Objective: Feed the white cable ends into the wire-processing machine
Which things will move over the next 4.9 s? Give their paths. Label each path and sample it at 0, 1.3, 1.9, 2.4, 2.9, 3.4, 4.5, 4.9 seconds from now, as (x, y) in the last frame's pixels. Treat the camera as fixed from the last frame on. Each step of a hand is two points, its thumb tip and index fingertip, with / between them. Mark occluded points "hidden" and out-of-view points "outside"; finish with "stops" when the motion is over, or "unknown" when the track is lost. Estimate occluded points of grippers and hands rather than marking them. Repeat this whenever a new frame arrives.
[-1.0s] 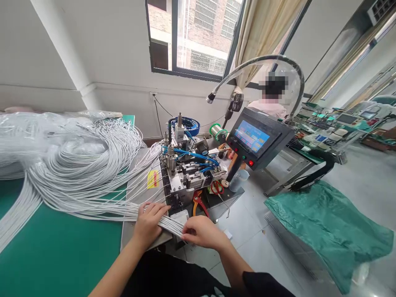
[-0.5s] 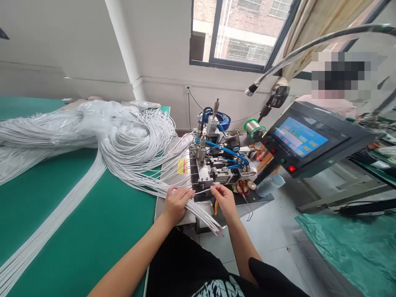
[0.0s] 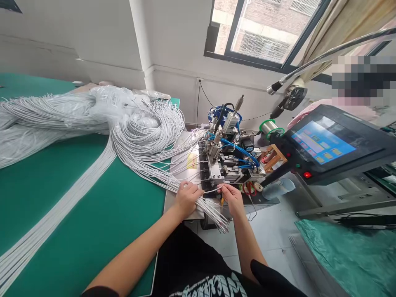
single white cable: (211, 191) (211, 190) (210, 191) (210, 191) (206, 181) (206, 181) hidden hidden
right hand: (222, 187)/(217, 187) (218, 190)/(219, 194) (218, 190)/(219, 196) (217, 189)/(220, 196) (222, 195)/(222, 202) (218, 220)/(223, 224) (224, 188)/(218, 187) (225, 188)/(219, 188)

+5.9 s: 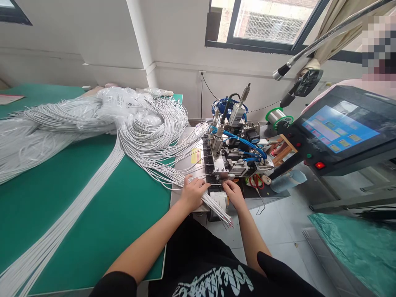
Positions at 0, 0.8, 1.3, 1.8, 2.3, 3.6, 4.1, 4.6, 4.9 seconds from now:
right hand: (223, 183)/(226, 190) (223, 183)/(225, 190) (229, 182)/(230, 190) (229, 184)/(230, 191) (225, 214)/(224, 217) (231, 184)/(225, 184) (225, 185)/(224, 188) stops

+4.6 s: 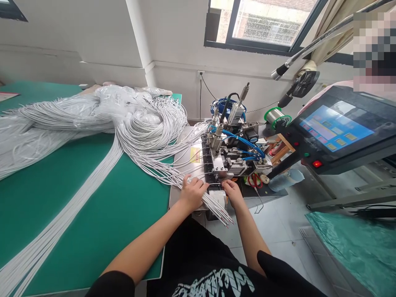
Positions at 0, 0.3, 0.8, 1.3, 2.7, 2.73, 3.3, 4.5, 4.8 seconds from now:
single white cable: (215, 183) (215, 183) (210, 175) (210, 175) hidden hidden hidden hidden hidden
single white cable: hidden hidden hidden hidden (217, 185) (217, 185) (215, 183) (210, 174) (210, 174)
right hand: (222, 182)/(225, 188) (222, 183)/(225, 190) (231, 187)/(230, 194) (223, 209)/(228, 214) (225, 185)/(225, 187) (225, 185)/(224, 187) (222, 183)/(224, 187) (223, 190)/(223, 196) (217, 212)/(218, 216)

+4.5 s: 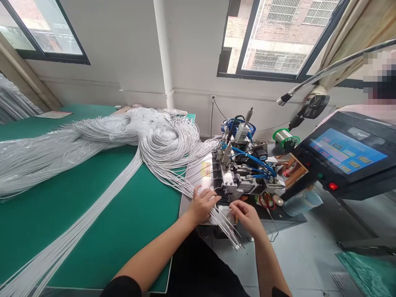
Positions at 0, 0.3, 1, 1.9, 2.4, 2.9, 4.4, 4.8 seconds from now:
single white cable: hidden hidden (235, 206) (230, 203) (226, 199) (223, 198) (218, 189) (218, 189)
left hand: (210, 202)/(220, 199) (210, 202)/(219, 199) (220, 209)/(223, 205) (210, 205)/(222, 201) (212, 205)/(219, 201) (211, 202)/(217, 199) stops
right hand: (232, 206)/(232, 212) (225, 228)/(227, 233) (247, 204)/(246, 204) (241, 200)/(238, 201) (233, 200)/(232, 203) (231, 198)/(233, 205) (240, 203)/(241, 211) (230, 213)/(230, 218)

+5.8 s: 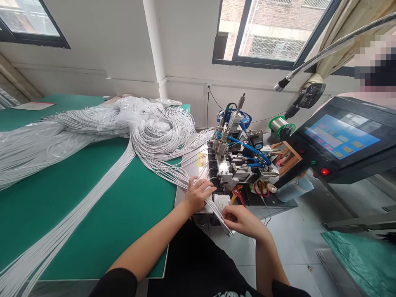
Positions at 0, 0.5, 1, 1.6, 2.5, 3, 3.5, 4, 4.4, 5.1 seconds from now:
bundle of white cables: (212, 206) (215, 211) (212, 207) (212, 206) (214, 203) (211, 196) (213, 200) (213, 204) (214, 208) (215, 207)
single white cable: hidden (228, 199) (224, 189) (220, 187) (221, 188) (221, 187) (215, 178) (215, 178) hidden hidden
single white cable: hidden hidden hidden hidden hidden hidden hidden (223, 218) (226, 204) (224, 203)
left hand: (205, 190)/(215, 189) (213, 197)/(220, 196) (212, 192)/(216, 189) (210, 188)/(211, 190) (211, 190)/(216, 188) (210, 192)/(215, 185) (214, 190)/(216, 187) (215, 195)/(219, 186) (217, 195)/(218, 192) (211, 193)/(216, 192)
right hand: (225, 221)/(226, 224) (237, 203)/(237, 206) (233, 188)/(231, 187) (230, 184)/(226, 183) (227, 187)/(230, 192) unknown

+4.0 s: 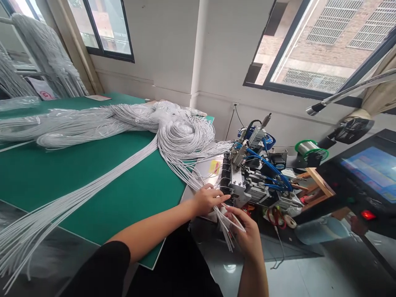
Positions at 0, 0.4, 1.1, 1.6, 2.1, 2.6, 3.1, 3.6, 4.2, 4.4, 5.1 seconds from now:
single white cable: (232, 215) (237, 204) (235, 204) (230, 198) (227, 197) (228, 197) (224, 187) stops
left hand: (223, 203)/(229, 196) (225, 204)/(226, 202) (218, 201)/(224, 202) (215, 198)/(226, 197) (213, 199)/(223, 197) (212, 199)/(223, 197) (215, 199)/(221, 193) (221, 197)/(226, 195) (221, 199)/(224, 199) (220, 199)/(223, 199) (219, 201)/(220, 202)
right hand: (229, 216)/(225, 210) (249, 209)/(248, 206) (248, 208)/(244, 203) (238, 203)/(238, 204) (237, 200)/(237, 206) (236, 200)/(238, 207) (239, 203)/(239, 211) (232, 216)/(231, 219) (227, 221)/(223, 221) stops

